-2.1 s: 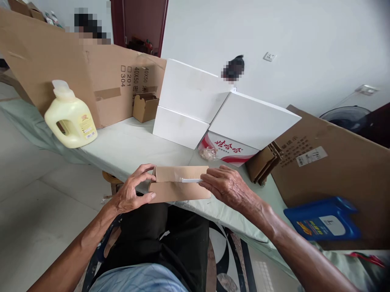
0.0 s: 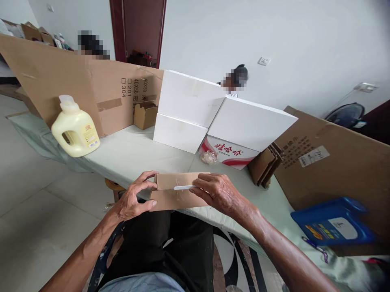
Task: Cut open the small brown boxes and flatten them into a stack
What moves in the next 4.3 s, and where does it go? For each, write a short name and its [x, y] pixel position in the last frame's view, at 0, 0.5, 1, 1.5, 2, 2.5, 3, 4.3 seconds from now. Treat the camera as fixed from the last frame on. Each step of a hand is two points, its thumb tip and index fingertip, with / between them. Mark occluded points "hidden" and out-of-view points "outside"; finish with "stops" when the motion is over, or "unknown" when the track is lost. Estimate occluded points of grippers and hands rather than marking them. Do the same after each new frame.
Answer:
small brown cardboard box: [179, 191] [185, 197] [191, 191] [179, 194] [177, 189] [182, 190] [186, 189] [181, 202]
white utility knife: [185, 187] [195, 192] [210, 186] [215, 196] hidden hidden hidden [213, 201]
left hand: [153, 201]/[157, 191] [160, 209]/[164, 194] [165, 203]/[171, 185] [152, 203]/[166, 178] [145, 201]/[168, 170] [177, 182]/[179, 176] [181, 176]/[183, 179] [176, 188]/[176, 182]
right hand: [191, 185]/[199, 193] [201, 188]/[211, 196] [216, 184]/[226, 192] [215, 193]/[215, 202] [186, 197]/[189, 178] [190, 179]/[188, 182] [191, 177]/[190, 185] [190, 195]/[188, 189]

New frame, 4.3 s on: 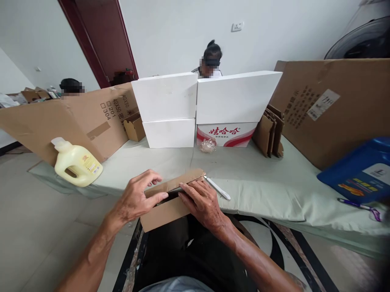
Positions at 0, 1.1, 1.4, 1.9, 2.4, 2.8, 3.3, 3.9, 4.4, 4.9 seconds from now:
small brown cardboard box: [171, 201] [172, 212] [172, 213] [173, 195] [178, 187] [178, 187] [172, 179] [173, 181] [171, 184] [171, 189]
strip of clear tape: hidden [172, 190] [167, 188] [162, 180] [184, 179] [212, 140] [211, 144] hidden hidden hidden
left hand: [164, 189]/[162, 183] [172, 201]/[169, 200] [167, 192]/[165, 196] [165, 189]/[167, 190] [174, 180]/[175, 182] [170, 177]/[172, 171] [152, 186]/[151, 173] [153, 192]/[155, 189] [151, 201]/[161, 181] [145, 202]/[165, 181]
right hand: [182, 191]/[177, 187] [182, 204]/[178, 199] [183, 207]/[178, 203] [184, 176]/[179, 169] [180, 178]/[181, 181] [208, 149]/[210, 156] [210, 142]/[212, 146] [215, 152]/[216, 150] [212, 147]/[210, 157] [187, 189]/[185, 181]

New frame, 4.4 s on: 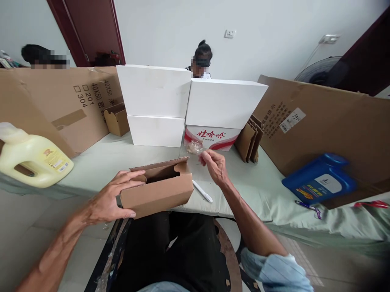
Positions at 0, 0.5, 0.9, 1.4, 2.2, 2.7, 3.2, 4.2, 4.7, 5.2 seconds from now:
small brown cardboard box: [157, 190] [157, 197] [164, 193] [172, 188] [162, 181] [170, 185] [177, 189] [289, 139] [265, 137] [270, 137]
left hand: [132, 207]/[145, 185] [125, 208]/[150, 185] [134, 199]/[132, 177] [149, 186]/[136, 173] [140, 159]/[119, 150] [136, 166]/[137, 161] [143, 179]/[152, 175] [147, 185]/[148, 184] unknown
right hand: [201, 150]/[198, 160] [174, 197]/[172, 186] [187, 184]/[190, 175] [197, 189]/[194, 181] [190, 198]/[185, 194] [200, 205]/[191, 189] [204, 208]/[194, 194] [293, 157]/[291, 156] [266, 150]/[264, 148] unknown

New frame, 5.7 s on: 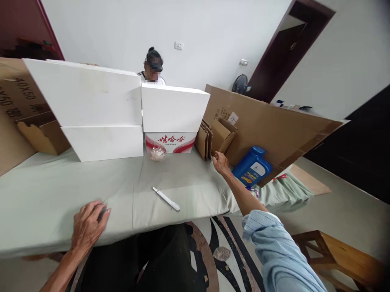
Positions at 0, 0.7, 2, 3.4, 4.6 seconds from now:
white utility knife: [166, 199] [164, 189] [171, 177] [141, 197] [127, 185]
left hand: [107, 209]/[105, 207] [104, 206]/[106, 205] [100, 222]/[105, 212] [107, 222]/[110, 220] [96, 192]/[97, 197]
right hand: [213, 158]/[212, 154] [163, 197]/[163, 195] [172, 182]/[171, 184] [142, 197]/[141, 200] [131, 185]/[131, 189]

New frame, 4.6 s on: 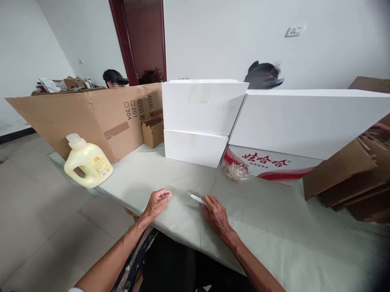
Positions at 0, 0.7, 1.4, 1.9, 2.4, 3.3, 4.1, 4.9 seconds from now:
white utility knife: [199, 200] [203, 200] [202, 198] [226, 202] hidden hidden [246, 196] [193, 233]
small brown cardboard box: [153, 131] [157, 131] [144, 143] [172, 203] [189, 241] [189, 238] [185, 246] [182, 244]
left hand: [172, 193]/[171, 196] [155, 132]/[154, 123] [136, 147]/[136, 148] [140, 189]/[134, 192] [168, 206]/[163, 208] [162, 232]/[158, 198] [159, 242]/[148, 230] [161, 265]/[153, 224]
right hand: [202, 202]/[201, 205] [207, 201]/[206, 203] [206, 200]/[205, 203] [229, 208]/[228, 205] [217, 254]/[221, 216] [225, 250]/[226, 213] [249, 202]/[244, 208] [202, 237]/[210, 244]

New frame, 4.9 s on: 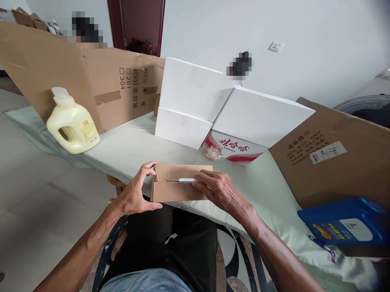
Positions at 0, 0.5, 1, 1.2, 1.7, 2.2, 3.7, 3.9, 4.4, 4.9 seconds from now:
white utility knife: [186, 180] [185, 178] [228, 177] [217, 190] [226, 196] [245, 208] stops
left hand: [160, 203]/[155, 176] [157, 201]/[155, 174] [157, 197]/[155, 173] [156, 199]/[158, 178] [155, 202]/[159, 186] [175, 172]/[176, 171] [186, 172]/[186, 173] [183, 170]/[185, 170] [169, 169]/[174, 164] [164, 154]/[164, 151]
right hand: [195, 180]/[197, 187] [191, 178]/[199, 184] [230, 180]/[228, 183] [218, 187]/[216, 189] [201, 187]/[200, 171] [199, 188]/[200, 174] [196, 177]/[195, 168] [196, 176]/[193, 166] [197, 176]/[197, 165] [200, 187]/[202, 179]

